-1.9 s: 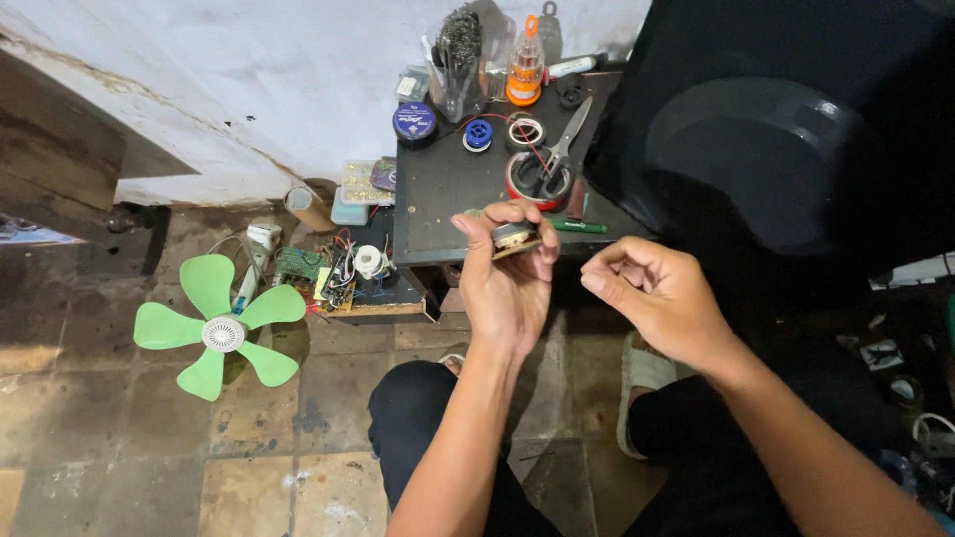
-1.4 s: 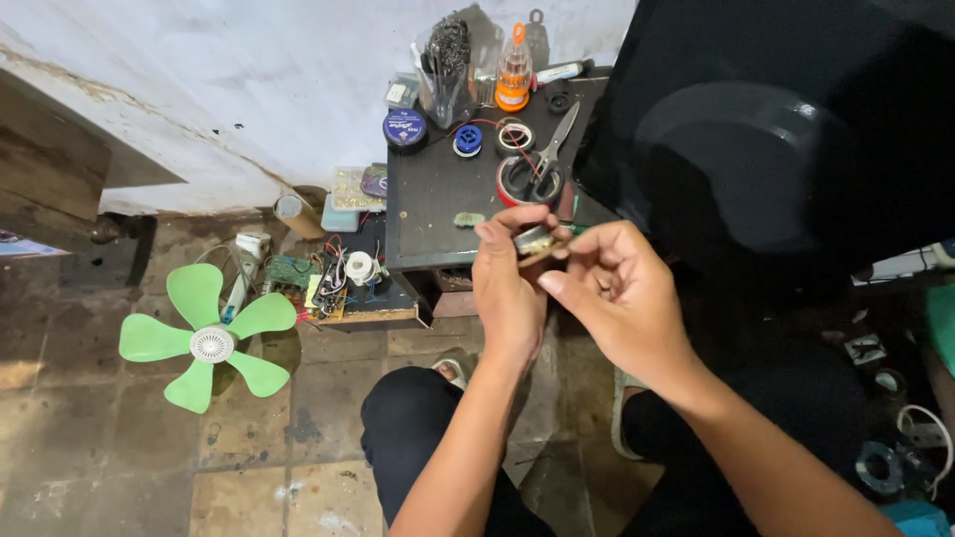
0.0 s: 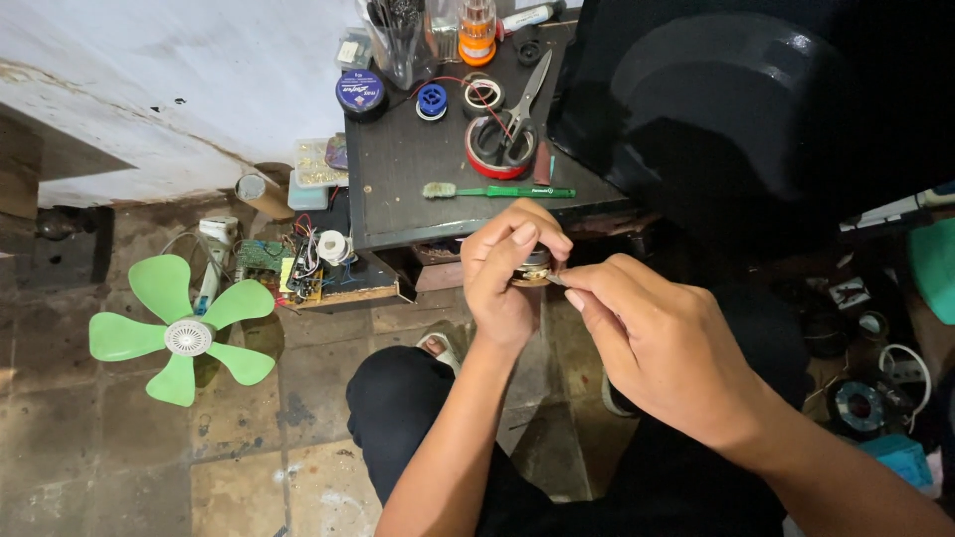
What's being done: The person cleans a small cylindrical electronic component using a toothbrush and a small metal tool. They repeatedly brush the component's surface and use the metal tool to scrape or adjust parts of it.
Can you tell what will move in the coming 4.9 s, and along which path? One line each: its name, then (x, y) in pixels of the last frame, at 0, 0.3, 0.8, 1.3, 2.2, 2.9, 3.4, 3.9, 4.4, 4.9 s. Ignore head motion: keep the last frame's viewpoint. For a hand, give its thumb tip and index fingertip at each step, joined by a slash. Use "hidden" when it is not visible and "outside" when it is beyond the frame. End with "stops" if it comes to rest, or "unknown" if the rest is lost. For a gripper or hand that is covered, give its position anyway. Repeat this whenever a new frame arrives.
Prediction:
small round speaker driver: (534, 268) (546, 272) (543, 260) (541, 249) (540, 259) (539, 265) (544, 256) (555, 261) (521, 241) (489, 222)
small metal tool with red handle: (558, 279) (565, 278) (577, 278) (587, 267) (562, 269) (559, 280) (574, 291) (575, 272) (583, 266) (584, 243)
left hand: (533, 230)/(566, 250) (542, 231)/(573, 247) (569, 230)/(593, 251) (533, 204)/(567, 236) (534, 217)/(566, 251) (548, 224)/(565, 265) (545, 213)/(567, 255) (549, 219)/(572, 254) (559, 223)/(573, 254) (457, 199)/(500, 203)
right hand: (580, 296)/(562, 278) (583, 296)/(566, 278) (595, 293)/(577, 288) (610, 279)/(591, 271) (577, 281)/(563, 274) (574, 291)/(563, 284) (593, 305)/(577, 299) (590, 281)/(582, 275) (604, 284)/(597, 277) (604, 258)/(593, 247)

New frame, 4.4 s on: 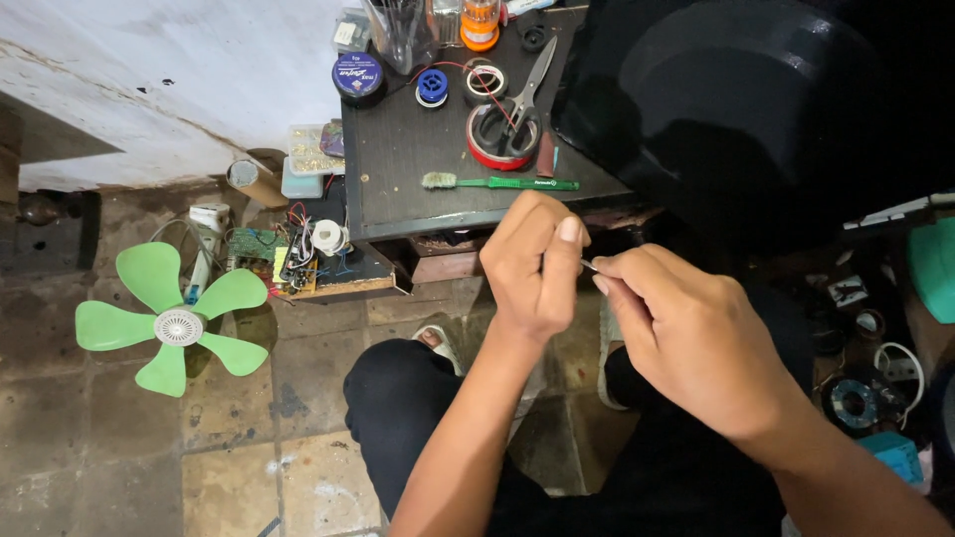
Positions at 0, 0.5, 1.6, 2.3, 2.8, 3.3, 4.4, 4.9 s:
small round speaker driver: (527, 238) (493, 217) (491, 203) (479, 205) stops
small metal tool with red handle: (589, 264) (591, 241) (585, 261) (509, 214) (503, 219) stops
left hand: (568, 221)/(581, 252) (460, 192)/(504, 197) (507, 216)/(489, 162) (496, 220)/(481, 173) stops
right hand: (611, 284)/(604, 277) (612, 257)/(601, 245) (566, 228)/(550, 203) (515, 220)/(504, 209) (513, 228)/(508, 220) stops

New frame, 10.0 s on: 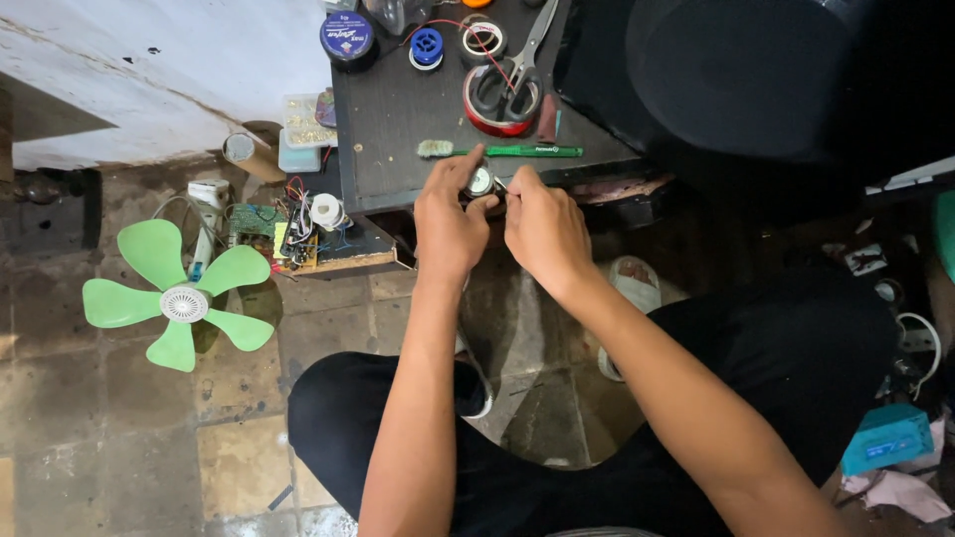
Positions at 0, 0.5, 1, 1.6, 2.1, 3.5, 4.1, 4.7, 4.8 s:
small round speaker driver: (479, 182) (478, 181) (479, 179) (480, 179) (444, 166) (449, 189) (464, 192) (476, 203) (480, 207)
green toothbrush: (500, 151) (500, 151) (500, 151) (500, 151) (500, 151) (568, 193) (536, 249) (578, 225) (583, 221)
small metal tool with red handle: (501, 188) (502, 187) (503, 192) (504, 196) (514, 141) hidden hidden hidden hidden
left hand: (496, 194)/(479, 145) (496, 194)/(479, 146) (496, 192)/(477, 145) (500, 193)/(480, 143) (470, 185)/(436, 127) (473, 224)/(414, 131) (488, 230)/(431, 140) (500, 248)/(444, 143) (502, 247)/(450, 143)
right hand: (515, 198)/(518, 201) (515, 202)/(519, 202) (515, 206)/(517, 206) (516, 212)/(517, 211) (520, 155)/(528, 157) (619, 250)/(590, 243) (590, 287)/(568, 282) (636, 278)/(603, 274) (637, 275)/(604, 271)

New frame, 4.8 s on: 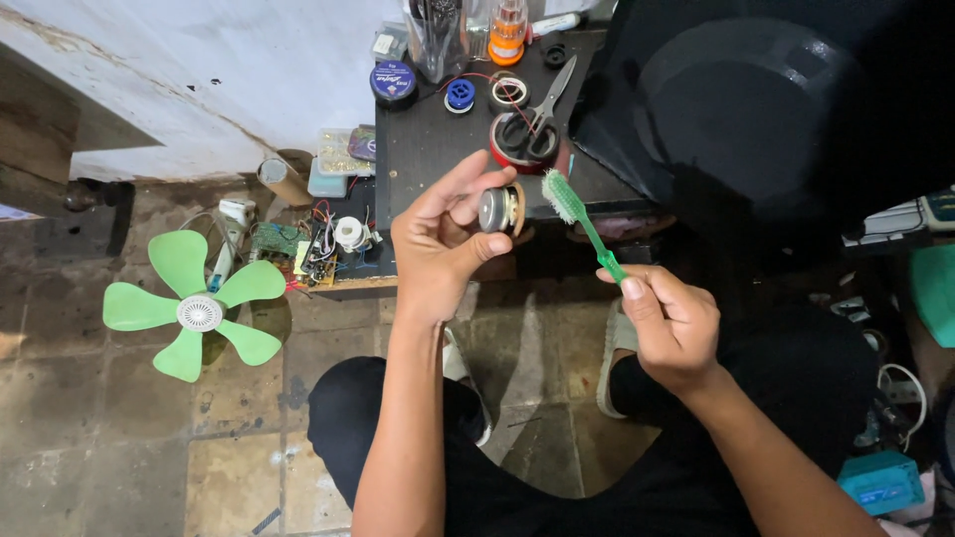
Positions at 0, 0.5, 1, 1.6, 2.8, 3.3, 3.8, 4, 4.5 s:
small round speaker driver: (501, 210) (501, 212) (512, 220) (512, 227) (393, 196) (384, 196) (383, 196) (387, 198) (400, 192)
green toothbrush: (586, 228) (570, 251) (595, 216) (586, 248) (490, 140) (469, 167) stops
left hand: (518, 243)/(480, 158) (519, 248)/(484, 157) (525, 253)/(499, 165) (519, 256)/(499, 163) (368, 195)/(381, 164) (357, 199)/(377, 165) (354, 199)/(377, 167) (359, 199)/(382, 168) (363, 194)/(393, 164)
right hand: (631, 281)/(603, 278) (625, 297)/(599, 286) (646, 269)/(624, 261) (640, 294)/(619, 280) (533, 167)/(535, 183) (510, 177)/(523, 187) (521, 111)/(512, 150) (497, 104)/(481, 148) (460, 149)/(450, 167)

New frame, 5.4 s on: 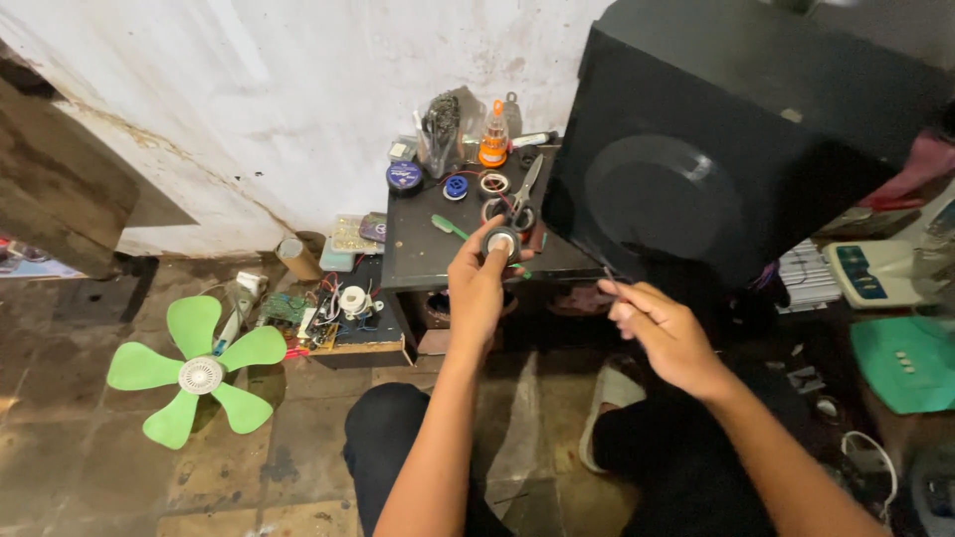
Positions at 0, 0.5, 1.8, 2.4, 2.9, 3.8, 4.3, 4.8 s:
small round speaker driver: (501, 245) (498, 246) (421, 237) (426, 235) (488, 238) (483, 233) stops
green toothbrush: (466, 237) (466, 237) (466, 237) (471, 239) (520, 244) (556, 233) (533, 228) (521, 238)
small metal tool with red handle: (613, 283) (604, 277) (531, 277) (495, 245) (567, 291) (600, 289) (572, 278) (565, 283)
left hand: (501, 244)/(498, 220) (493, 236)/(503, 218) (400, 236)/(410, 212) (404, 235)/(411, 209) (491, 243)/(479, 213) (449, 231)/(487, 230) (456, 218)/(490, 226) (445, 221)/(486, 238)
right hand: (622, 310)/(604, 286) (611, 291)/(592, 283) (513, 281)/(514, 272) (490, 250)/(492, 249) (543, 286)/(533, 265) (571, 274)/(568, 258) (553, 267)/(553, 251) (541, 271)/(540, 259)

